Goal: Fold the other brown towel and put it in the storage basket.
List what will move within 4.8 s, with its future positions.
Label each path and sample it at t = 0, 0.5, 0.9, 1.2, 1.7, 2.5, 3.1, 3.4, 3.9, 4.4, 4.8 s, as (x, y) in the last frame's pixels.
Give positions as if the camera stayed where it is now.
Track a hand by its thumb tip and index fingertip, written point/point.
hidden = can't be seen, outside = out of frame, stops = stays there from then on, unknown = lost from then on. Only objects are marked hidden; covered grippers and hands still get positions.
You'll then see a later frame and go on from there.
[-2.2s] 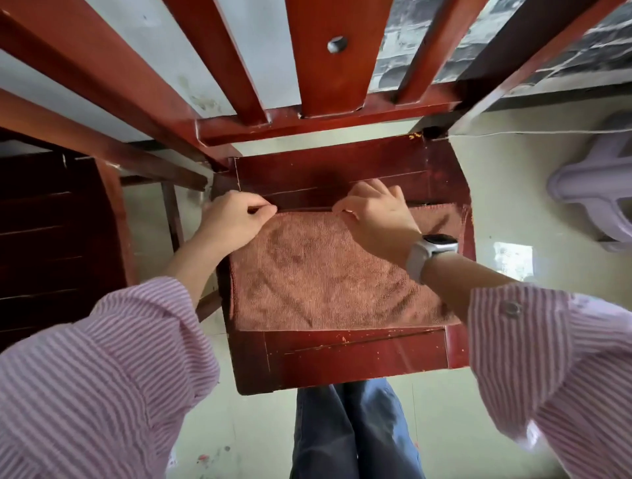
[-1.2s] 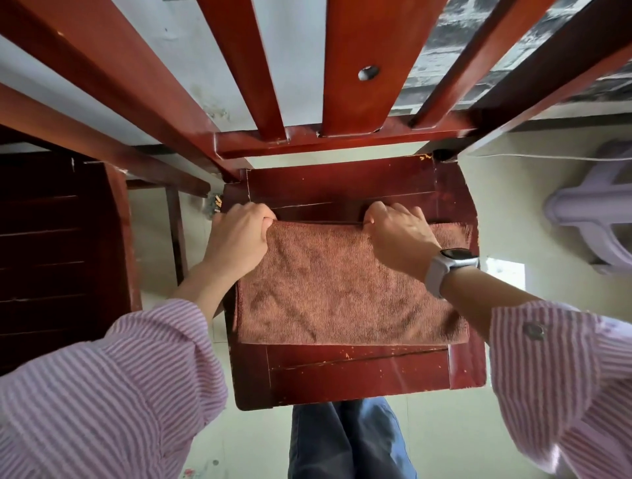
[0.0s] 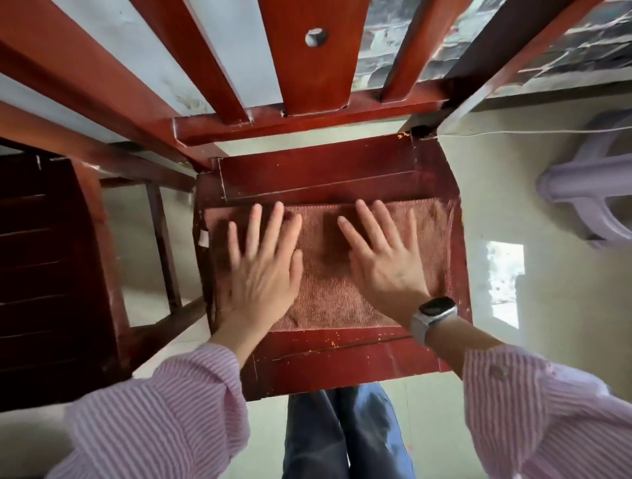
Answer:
brown towel: (328, 265) (328, 265) (328, 265) (328, 265) (328, 265) (296, 272) (277, 280) (270, 277) (262, 277) (254, 276) (274, 265)
left hand: (298, 252)/(294, 217) (275, 253)/(261, 214) (275, 286)/(263, 249) (289, 289)/(282, 249) (310, 295)/(304, 258) (305, 245)/(308, 253) (226, 257)/(225, 234) (222, 271)/(220, 256) (210, 308)/(214, 308) (215, 307)/(212, 306) (221, 307)/(207, 272)
right hand: (353, 253)/(345, 219) (408, 240)/(406, 203) (415, 278)/(430, 241) (455, 263)/(456, 255) (444, 264)/(446, 264) (382, 281)/(365, 265) (230, 217)/(223, 191) (227, 215)/(222, 215) (216, 205)/(217, 200) (229, 227)/(228, 199) (289, 275)/(286, 234)

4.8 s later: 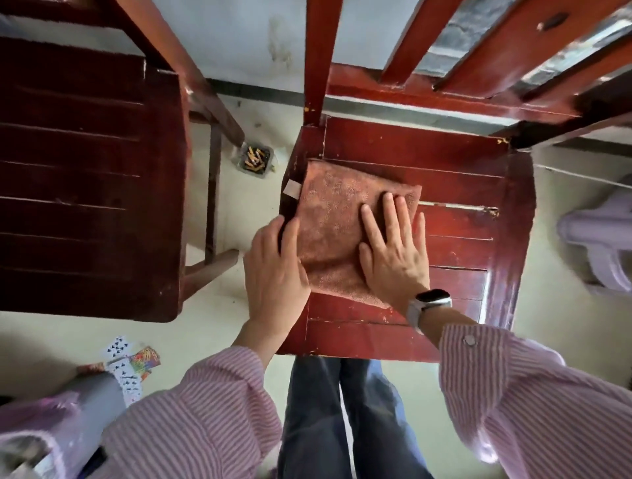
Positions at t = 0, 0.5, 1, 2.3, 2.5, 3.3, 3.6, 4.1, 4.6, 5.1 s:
brown towel: (351, 232) (350, 236) (414, 241) (439, 254) (491, 304) outside outside outside outside outside
left hand: (295, 259)/(291, 223) (353, 216)/(359, 178) (394, 233)/(399, 196) (413, 213)/(408, 207) (472, 239)/(449, 225) outside outside outside outside outside
right hand: (364, 245)/(369, 206) (371, 279)/(389, 284) (466, 234)/(469, 202) (496, 268)/(500, 258) (569, 317)/(571, 301) outside outside outside outside outside

